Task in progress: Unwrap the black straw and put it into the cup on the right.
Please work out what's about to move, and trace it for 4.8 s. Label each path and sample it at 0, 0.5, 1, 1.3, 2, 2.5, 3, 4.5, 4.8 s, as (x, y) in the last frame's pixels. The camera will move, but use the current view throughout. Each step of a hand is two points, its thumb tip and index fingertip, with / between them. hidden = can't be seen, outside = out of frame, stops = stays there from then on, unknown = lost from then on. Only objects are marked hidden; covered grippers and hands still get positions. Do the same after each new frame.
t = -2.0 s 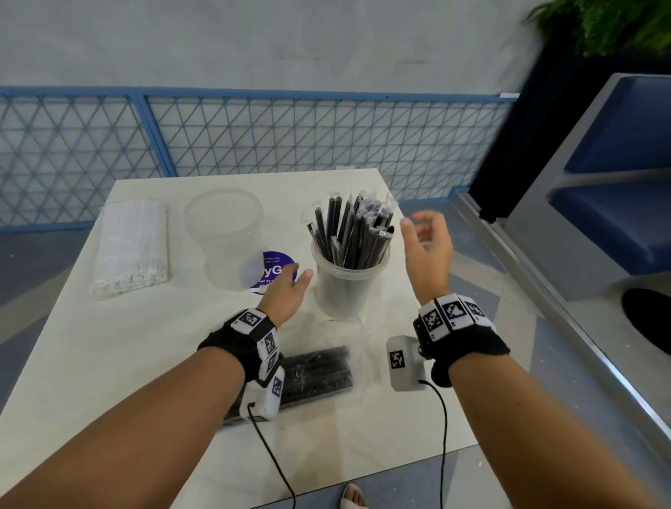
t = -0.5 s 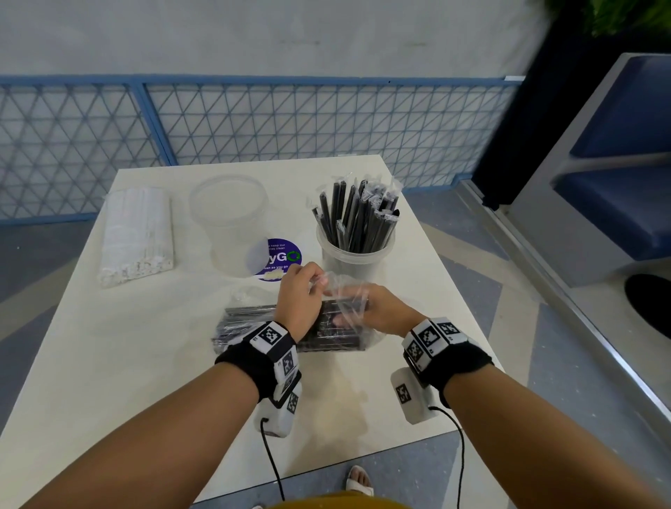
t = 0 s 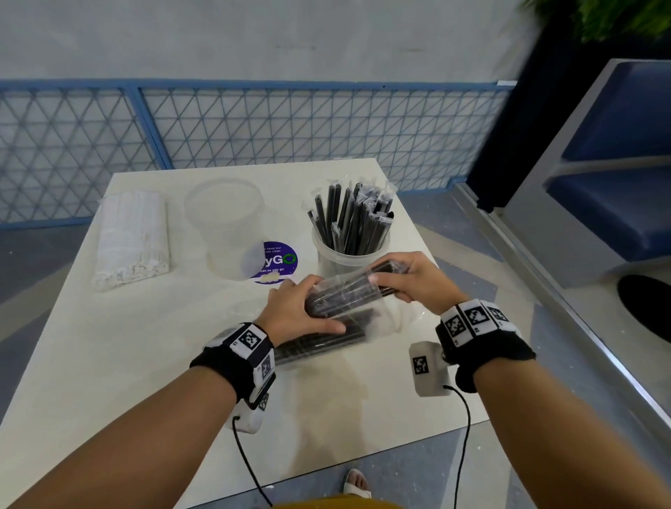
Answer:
clear plastic bag of black straws: (304, 334) (314, 342) (314, 353) (306, 362) (290, 375) (290, 375) (290, 375) (303, 342) (306, 330)
bundle of wrapped black straws: (338, 296) (350, 292) (367, 283) (403, 265) (436, 193) (368, 225) (357, 224) hidden hidden
left hand: (346, 329)/(328, 287) (347, 328)/(345, 302) (342, 340)/(344, 308) (324, 351)/(325, 330) (331, 241)/(325, 250) (337, 246)/(334, 251) (338, 245)/(327, 245) (332, 303)/(326, 305) (339, 295)/(332, 298)
right hand: (370, 276)/(367, 274) (367, 264)/(362, 257) (377, 250)/(368, 257) (411, 217)/(414, 221) (446, 167)/(457, 166) (347, 226)/(380, 198) (345, 198)/(339, 190) (342, 312)/(336, 306) (344, 330)/(345, 304)

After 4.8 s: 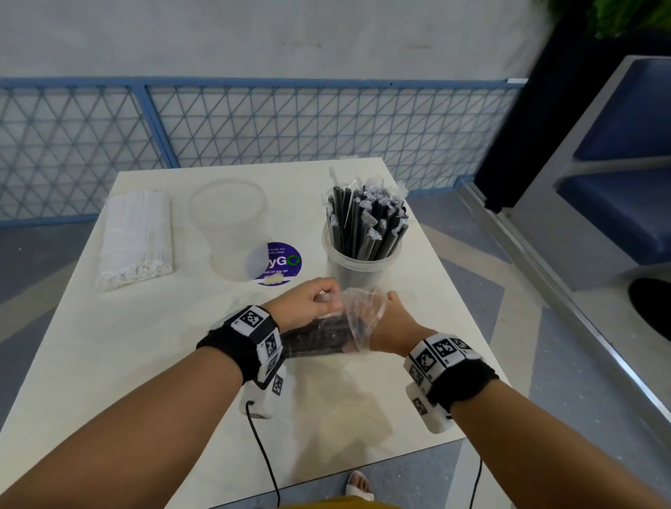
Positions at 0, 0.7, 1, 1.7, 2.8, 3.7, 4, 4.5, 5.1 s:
clear plastic bag of black straws: (309, 336) (304, 344) (305, 340) (321, 344) (301, 392) stops
bundle of wrapped black straws: hidden (328, 314) (344, 294) (389, 275) (411, 209) (374, 234) hidden hidden hidden
left hand: (343, 300)/(336, 302) (328, 346)/(334, 297) (321, 333)/(329, 314) (341, 338)/(347, 319) (356, 262)/(332, 234) (357, 259)/(334, 231) (358, 259)/(337, 228) (356, 258)/(332, 230) (356, 257)/(330, 230)
right hand: (348, 336)/(349, 308) (363, 317)/(349, 307) (382, 290)/(381, 266) (392, 251)/(384, 257) (389, 200)/(396, 195) (354, 218)/(343, 208) (322, 221)/(337, 169) (343, 226)/(356, 194) (357, 189)/(361, 163)

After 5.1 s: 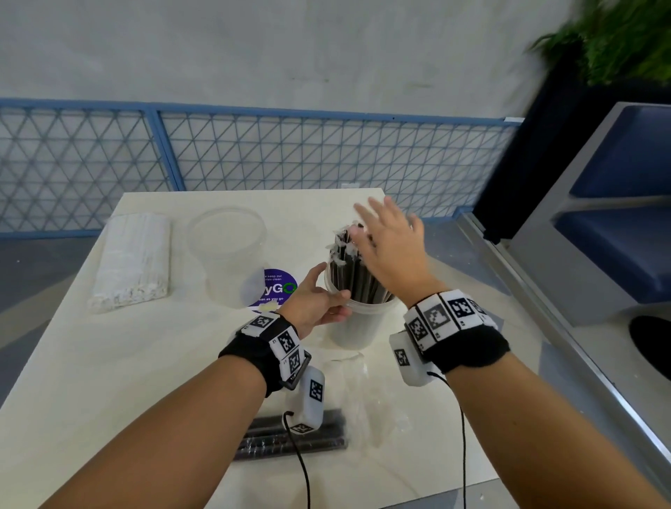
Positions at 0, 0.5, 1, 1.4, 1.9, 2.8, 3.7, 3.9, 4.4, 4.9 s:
clear plastic bag of black straws: (289, 430) (289, 430) (292, 423) (300, 393) (305, 384) (314, 390) (298, 405) stops
bundle of wrapped black straws: hidden hidden hidden hidden (317, 381) (367, 334) (448, 295) (437, 279) (410, 261) (385, 271)
thin bundle of wrapped black straws: hidden hidden hidden hidden hidden (319, 399) (294, 412) stops
left hand: (351, 292)/(327, 263) (347, 292)/(323, 267) (313, 379)/(308, 380) (336, 346)/(335, 359) (334, 322)/(337, 335) (329, 381)/(336, 358) (336, 373)/(314, 317) (331, 273)/(320, 258) (339, 286)/(329, 273) (337, 284)/(327, 270)
right hand: (354, 226)/(359, 199) (414, 233)/(415, 218) (386, 386)/(372, 393) (359, 388)/(351, 376) (354, 400)/(343, 386) (378, 313)/(378, 311) (450, 239)/(452, 248) (455, 224)/(452, 232) (401, 232)/(407, 222) (379, 227)/(396, 197)

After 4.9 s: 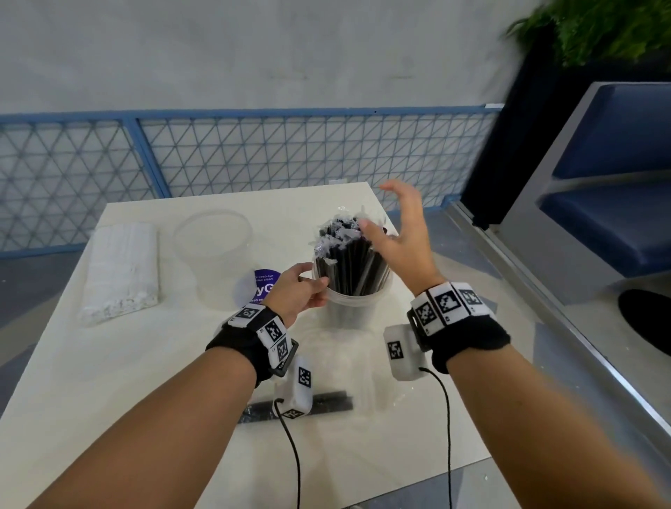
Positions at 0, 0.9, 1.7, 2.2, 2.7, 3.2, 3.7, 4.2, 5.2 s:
clear plastic bag of black straws: (294, 401) (294, 401) (307, 388) (316, 361) (315, 348) (323, 332) (330, 354) (320, 421) (320, 421)
thin bundle of wrapped black straws: (291, 407) (291, 407) (299, 399) (309, 377) (313, 366) (339, 344) (380, 318) (434, 269) (364, 268)
left hand: (326, 279)/(315, 266) (323, 333)/(306, 314) (336, 348)/(330, 349) (347, 322)/(341, 326) (351, 311)/(348, 316) (356, 357)/(341, 310) (344, 374)/(341, 352) (321, 388)/(299, 327) (325, 278)/(315, 264)
right hand: (361, 219)/(376, 189) (407, 276)/(401, 279) (367, 364)/(370, 363) (365, 382)/(347, 365) (355, 377)/(354, 376) (373, 359)/(365, 362) (398, 291)/(394, 285) (444, 226)/(434, 248) (356, 217)/(355, 198)

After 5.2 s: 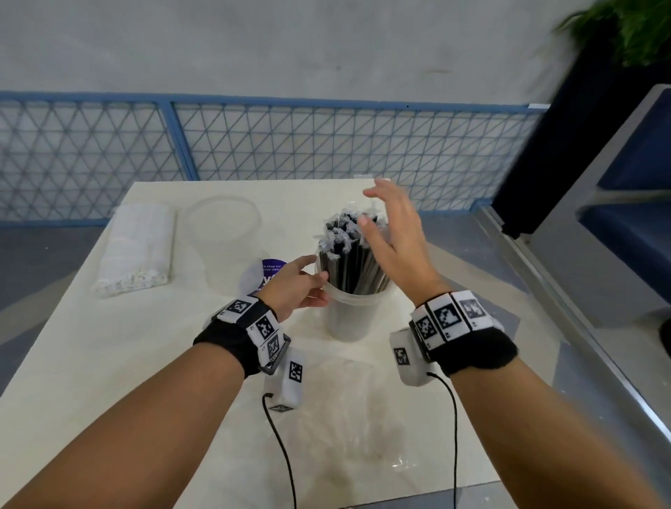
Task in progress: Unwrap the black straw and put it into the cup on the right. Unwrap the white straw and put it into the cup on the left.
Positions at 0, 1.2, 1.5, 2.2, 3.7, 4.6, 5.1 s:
clear plastic pack of white straws: (137, 247) (137, 247) (137, 247) (119, 262) (161, 398) (169, 430) (178, 415)
left hand: (327, 274)/(319, 259) (267, 274)/(268, 267) (113, 280)/(115, 287) (117, 290)/(119, 296) (200, 384)/(200, 358) (184, 427)/(196, 400) (205, 379)/(219, 351)
right hand: (360, 214)/(362, 193) (255, 227)/(262, 221) (162, 347)/(171, 347) (131, 300)/(161, 276) (189, 349)/(230, 288) (259, 383)/(251, 376) (221, 373)/(230, 347)

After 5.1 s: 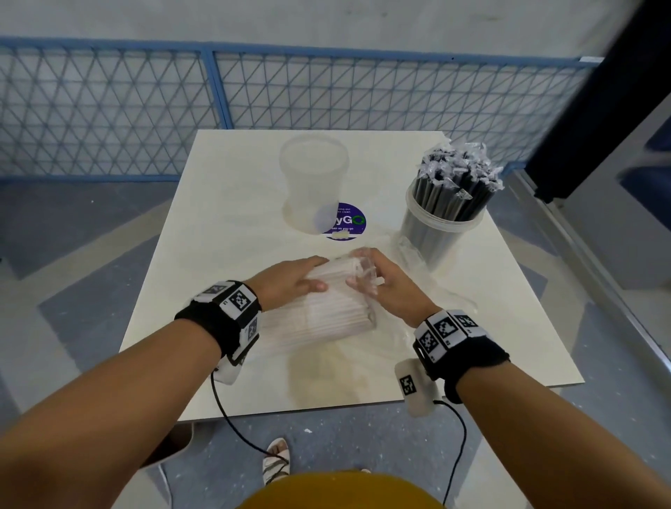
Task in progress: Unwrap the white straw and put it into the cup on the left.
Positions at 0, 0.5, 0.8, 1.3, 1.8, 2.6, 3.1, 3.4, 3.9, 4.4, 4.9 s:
clear plastic pack of white straws: (312, 310) (315, 307) (310, 310) (304, 310) (293, 317) (291, 318) (269, 323) stops
bundle of wrapped white straws: hidden hidden (328, 279) (336, 278) (341, 276) (374, 251) (418, 214) (424, 210) (426, 140) (333, 174) (316, 188)
translucent plastic cup: (313, 183) (313, 183) (313, 183) (313, 183) (313, 183) (313, 183) (313, 183) (313, 182) (319, 201) (313, 211) (316, 215)
left hand: (327, 284)/(329, 267) (330, 260)/(338, 256) (320, 267)/(320, 271) (309, 265)/(311, 271) (341, 299)/(326, 268) (332, 304)/(327, 279) (332, 274)/(320, 266) (298, 161)/(286, 177) (298, 189)/(288, 185) (295, 201)/(286, 197) (292, 199)/(284, 198)
right hand: (346, 278)/(347, 259) (340, 262)/(344, 257) (352, 263)/(355, 265) (381, 243)/(382, 260) (365, 246)/(378, 260) (377, 225)/(379, 229) (406, 180)/(408, 183) (425, 165)/(432, 171) (436, 98)/(428, 109) (303, 168)/(315, 162) (350, 140)/(364, 130)

